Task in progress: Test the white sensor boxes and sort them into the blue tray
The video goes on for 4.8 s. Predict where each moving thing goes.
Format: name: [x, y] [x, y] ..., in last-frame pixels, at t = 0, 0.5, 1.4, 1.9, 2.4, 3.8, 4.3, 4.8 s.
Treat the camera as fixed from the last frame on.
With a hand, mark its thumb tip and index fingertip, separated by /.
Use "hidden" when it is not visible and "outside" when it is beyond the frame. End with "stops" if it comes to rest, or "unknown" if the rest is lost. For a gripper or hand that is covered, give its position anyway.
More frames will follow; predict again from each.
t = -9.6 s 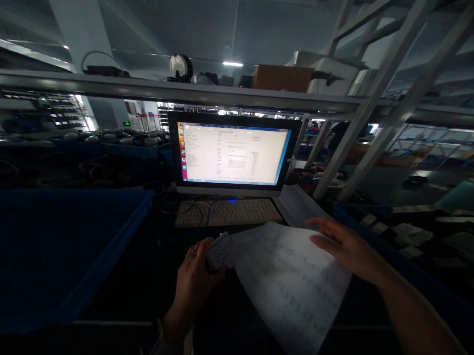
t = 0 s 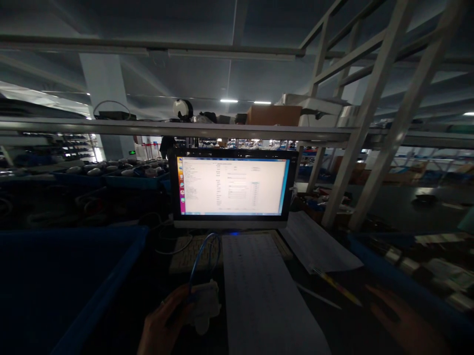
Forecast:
blue cable: [203, 245] [204, 246] [203, 246] [183, 228] [161, 239] [166, 245] stops
white pen: [319, 297] [319, 297] [319, 297] [319, 297] [319, 297] [315, 267] stops
left hand: [190, 306]/[193, 291] [191, 305]/[194, 291] [191, 303]/[194, 292] [185, 287]/[183, 277] [176, 271]/[172, 270] [180, 273]/[173, 271] stops
right hand: [369, 303]/[364, 291] [372, 302]/[366, 294] [370, 302]/[363, 290] [375, 299]/[370, 284] [340, 309]/[325, 293] [294, 258]/[300, 266] [297, 258]/[297, 261] [317, 256]/[311, 260]

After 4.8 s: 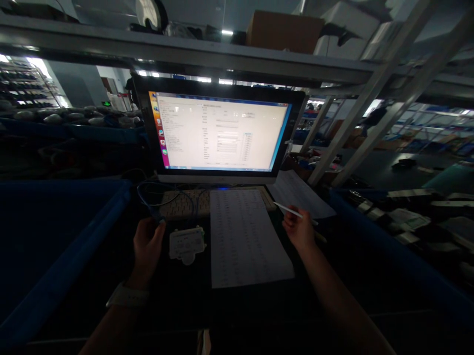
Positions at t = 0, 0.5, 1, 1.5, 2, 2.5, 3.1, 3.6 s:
white pen: [295, 213] [292, 197] [291, 190] [292, 200] [293, 189] [290, 199] [290, 201] [290, 203]
right hand: [297, 205]/[291, 208] [320, 204]/[296, 198] [319, 203]/[294, 195] [315, 201]/[294, 196] [313, 202]/[293, 196] [312, 202]/[292, 196] [311, 202]/[292, 197] [301, 207]/[293, 200]

